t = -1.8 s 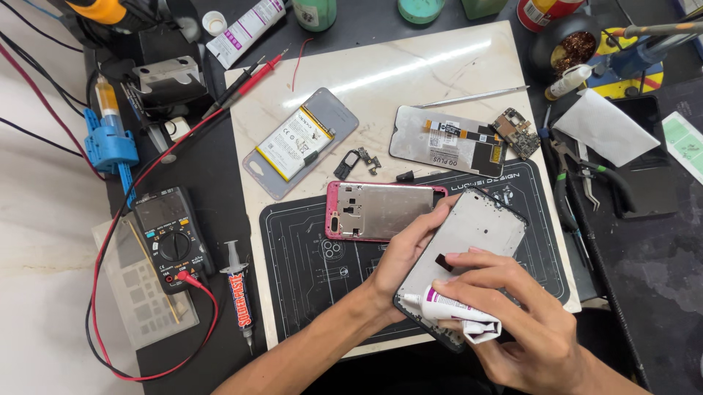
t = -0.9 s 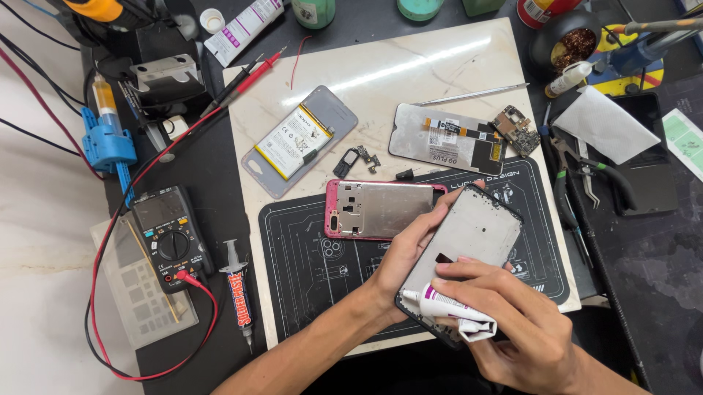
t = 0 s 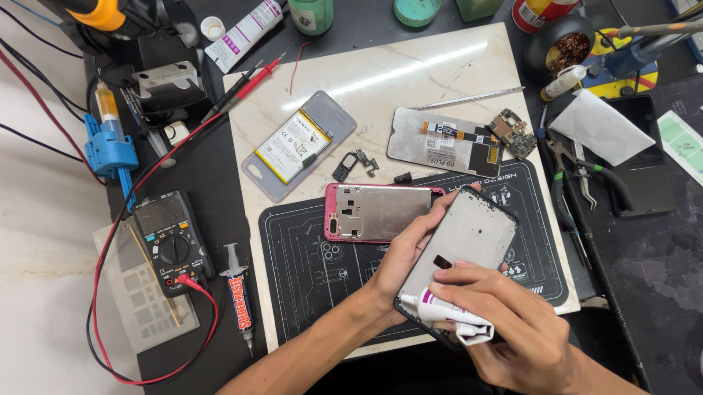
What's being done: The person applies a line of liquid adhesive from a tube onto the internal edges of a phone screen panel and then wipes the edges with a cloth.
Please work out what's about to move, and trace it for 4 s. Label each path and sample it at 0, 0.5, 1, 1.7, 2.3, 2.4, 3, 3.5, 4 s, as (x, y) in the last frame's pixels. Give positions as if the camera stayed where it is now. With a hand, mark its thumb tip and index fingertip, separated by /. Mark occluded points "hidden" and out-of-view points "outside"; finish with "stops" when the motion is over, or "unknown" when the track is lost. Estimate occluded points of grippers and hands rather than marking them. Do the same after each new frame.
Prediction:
white and purple adhesive tube: (448, 313) (450, 309) (451, 308) (453, 303) (453, 306) (454, 301) stops
right hand: (445, 312)/(444, 284) (441, 311)/(444, 280) (441, 312)/(445, 279) (443, 310)/(448, 275) stops

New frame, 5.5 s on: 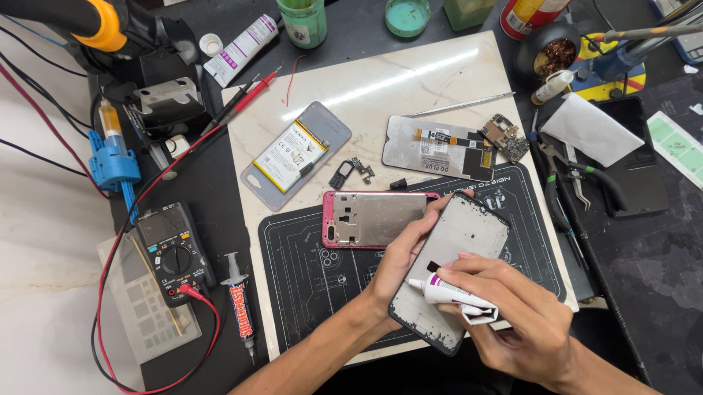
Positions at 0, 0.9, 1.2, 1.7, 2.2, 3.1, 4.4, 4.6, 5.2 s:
black-edged silver phone panel: (449, 271) (447, 275) (441, 280) (441, 283) stops
right hand: (446, 301)/(448, 269) (453, 295)/(454, 261) (439, 313)/(445, 275) (434, 315)/(438, 280) (434, 314)/(437, 279) (434, 312)/(440, 280) (439, 306)/(445, 271) (439, 306)/(445, 274) (442, 304)/(448, 270)

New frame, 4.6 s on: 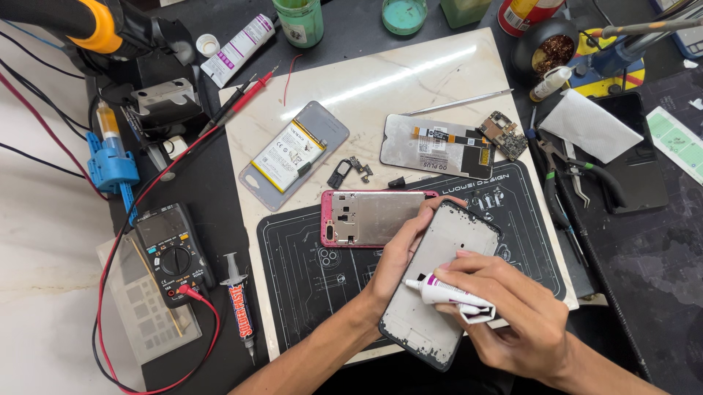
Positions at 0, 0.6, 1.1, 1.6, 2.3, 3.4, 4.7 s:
white and purple adhesive tube: (449, 295) (451, 293) (452, 292) (453, 290) (453, 291) (456, 286) (462, 278)
right hand: (437, 304)/(442, 272) (440, 302)/(445, 268) (440, 300)/(445, 265) (441, 298)/(447, 265) (442, 298)/(448, 266) (446, 294)/(451, 263) (453, 285)/(458, 253)

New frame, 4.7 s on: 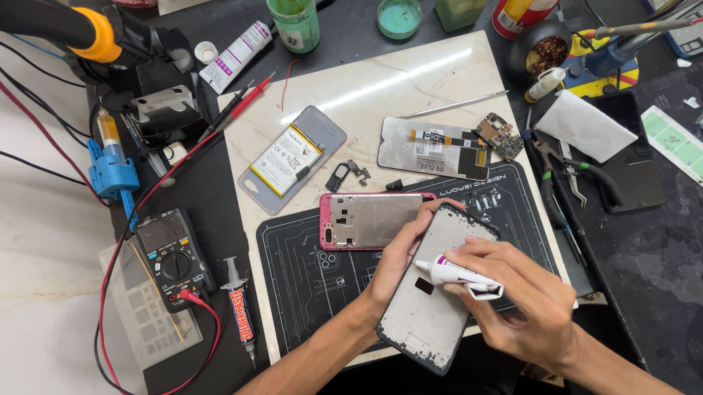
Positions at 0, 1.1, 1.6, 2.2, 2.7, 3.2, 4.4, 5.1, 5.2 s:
white and purple adhesive tube: (459, 276) (462, 277) (451, 296) (450, 297) (452, 294) (453, 289) stops
black-edged silver phone panel: (438, 289) (436, 292) (428, 305) stops
left hand: (425, 217)/(455, 210) (421, 212)/(453, 213) (419, 211)/(454, 222) (421, 209)/(461, 223) (420, 213)/(459, 227) stops
right hand: (450, 283)/(454, 251) (454, 283)/(458, 251) (437, 305)/(442, 271) (435, 308)/(442, 274) (437, 304)/(444, 270) (442, 297)/(447, 263) (438, 303)/(446, 267) (445, 295)/(450, 263) (443, 297)/(451, 266)

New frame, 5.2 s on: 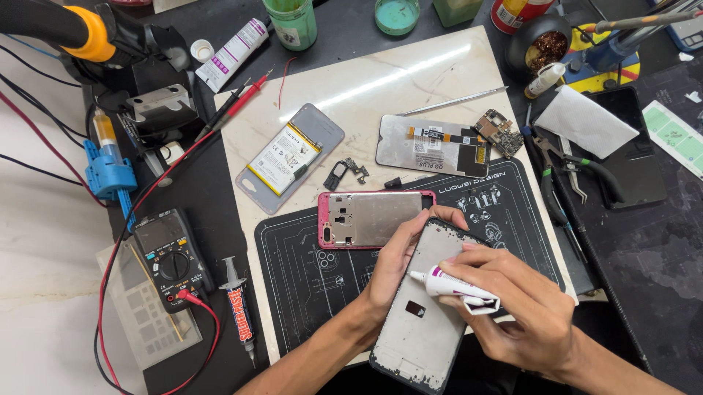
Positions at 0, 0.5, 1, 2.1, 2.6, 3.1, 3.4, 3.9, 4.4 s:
white and purple adhesive tube: (455, 287) (456, 284) (455, 285) (461, 276) (457, 283) (460, 285) (466, 266) stops
black-edged silver phone panel: (428, 307) (428, 308) (428, 308) (429, 310) (428, 309) (429, 311) (424, 319) stops
right hand: (441, 295)/(448, 263) (445, 290)/(450, 260) (443, 293)/(449, 261) (450, 285)/(456, 253) (447, 292)/(451, 260) (449, 290)/(455, 258) (454, 277)/(461, 244) (450, 277)/(456, 246) (449, 278)/(456, 247)

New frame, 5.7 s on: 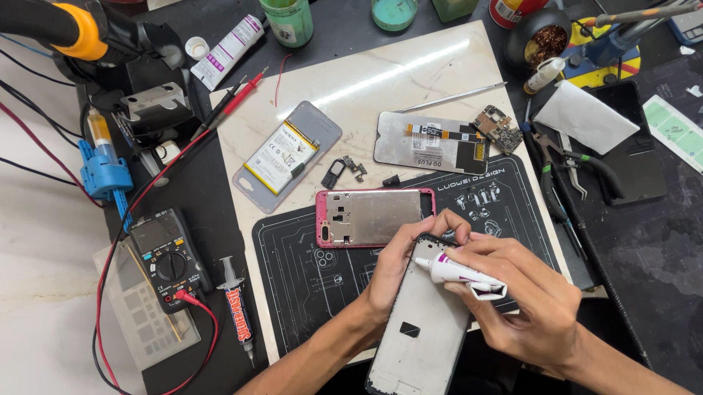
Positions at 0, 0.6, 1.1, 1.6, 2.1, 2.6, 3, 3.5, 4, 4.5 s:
white and purple adhesive tube: (460, 274) (458, 279) (456, 282) (456, 284) (454, 287) (453, 290) (458, 280) (469, 259) stops
right hand: (450, 282)/(456, 249) (446, 286)/(453, 252) (446, 289)/(454, 258) (446, 290)/(452, 257) (444, 292)/(451, 261) (439, 298)/(446, 264) (451, 289)/(455, 256) (459, 276)/(462, 244) (460, 263)/(472, 235) (458, 264)/(471, 234)

